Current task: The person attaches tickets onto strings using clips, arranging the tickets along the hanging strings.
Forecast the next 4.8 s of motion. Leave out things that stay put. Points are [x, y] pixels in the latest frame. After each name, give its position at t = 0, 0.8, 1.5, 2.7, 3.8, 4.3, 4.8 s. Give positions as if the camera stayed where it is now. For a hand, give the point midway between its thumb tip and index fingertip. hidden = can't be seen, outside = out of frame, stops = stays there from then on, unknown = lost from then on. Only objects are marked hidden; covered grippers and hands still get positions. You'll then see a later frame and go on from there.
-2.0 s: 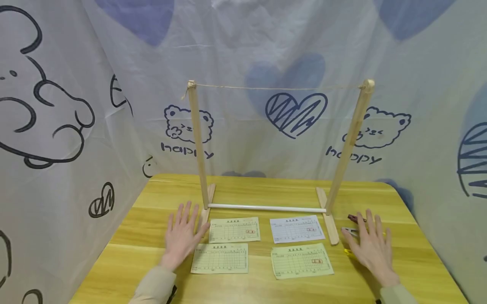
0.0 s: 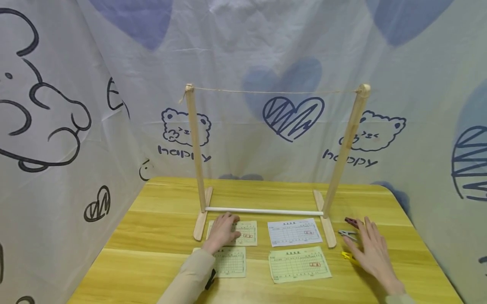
green ticket with red stamp: [235, 233] [234, 232] [234, 232] [232, 225] [227, 213] [227, 207] [228, 200]
gray clothespin: [347, 234] [347, 234] [348, 234] [349, 236] [349, 227] [348, 220] [345, 215]
left hand: [239, 223] [239, 222] [238, 220] [233, 211] [224, 202] [220, 195] [218, 188]
right hand: [345, 224] [346, 231] [345, 231] [342, 234] [341, 224] [344, 218] [344, 208]

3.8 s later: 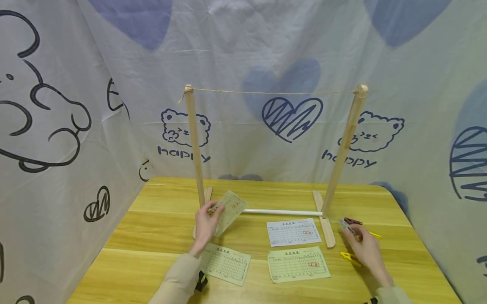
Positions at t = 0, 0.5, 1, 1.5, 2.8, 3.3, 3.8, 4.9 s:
green ticket with red stamp: [226, 213] [226, 207] [227, 200] [226, 194] [223, 176] [221, 170] [220, 164] [218, 152]
gray clothespin: [348, 227] [347, 220] [343, 215] [338, 210] [320, 173] [312, 159] [304, 149] [280, 124]
left hand: [223, 203] [219, 196] [218, 188] [217, 183] [212, 165] [211, 159] [209, 154] [208, 140]
right hand: [340, 224] [342, 218] [343, 208] [339, 197] [323, 167] [315, 152] [308, 142] [285, 115]

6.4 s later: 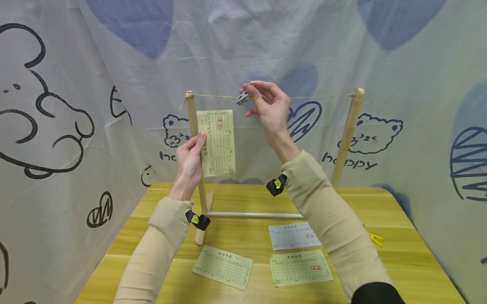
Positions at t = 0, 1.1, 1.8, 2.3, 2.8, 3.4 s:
gray clothespin: [243, 98] [225, 90] [218, 91] [215, 94] [215, 96] [213, 98]
right hand: [246, 89] [227, 79] [216, 79] [211, 82] [210, 84] [208, 87]

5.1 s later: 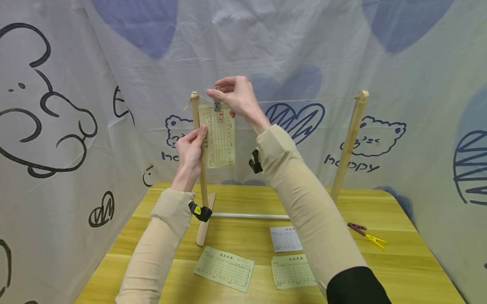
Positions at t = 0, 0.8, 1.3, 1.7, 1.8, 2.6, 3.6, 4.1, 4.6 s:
left hand: [208, 126] [207, 147] [206, 164] [214, 178] [215, 180] [225, 211] [233, 247] stops
right hand: [211, 92] [225, 91] [249, 115] [277, 148] [279, 153] [316, 197] [353, 231] [356, 236] [352, 241]

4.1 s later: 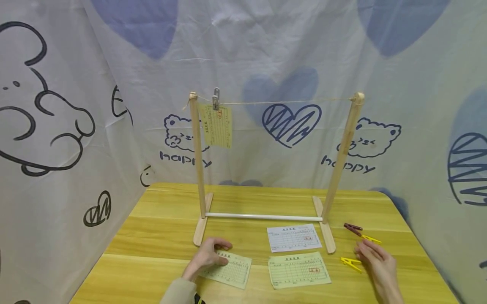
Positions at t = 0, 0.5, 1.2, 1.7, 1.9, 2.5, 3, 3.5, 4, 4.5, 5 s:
green ticket without stamp: [223, 268] [225, 265] [226, 263] [226, 262] [226, 261] [228, 260] [229, 261] [229, 259] [230, 256] [230, 253] [230, 251]
left hand: [228, 250] [230, 249] [232, 247] [232, 247] [232, 248] [232, 247] [232, 244] [231, 243] [230, 239] [229, 237] [228, 236]
right hand: [353, 236] [349, 241] [345, 244] [344, 247] [344, 247] [344, 253] stops

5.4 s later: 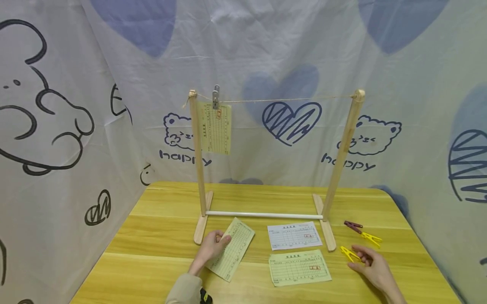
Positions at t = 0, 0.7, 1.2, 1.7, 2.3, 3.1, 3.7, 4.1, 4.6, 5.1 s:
green ticket without stamp: [231, 249] [231, 246] [231, 243] [232, 237] [235, 229] [239, 222] [244, 217] [245, 212] [246, 207] [246, 200]
yellow clothespin: [351, 254] [349, 250] [350, 242] [349, 235] [347, 226] [337, 216] [331, 206] [326, 197] [322, 187] [318, 177]
left hand: [228, 233] [228, 231] [228, 228] [227, 223] [228, 218] [232, 211] [235, 207] [237, 203] [237, 199] [237, 192]
right hand: [343, 249] [345, 248] [345, 241] [345, 232] [344, 221] [337, 214] [332, 205] [328, 196] [325, 186] [321, 175]

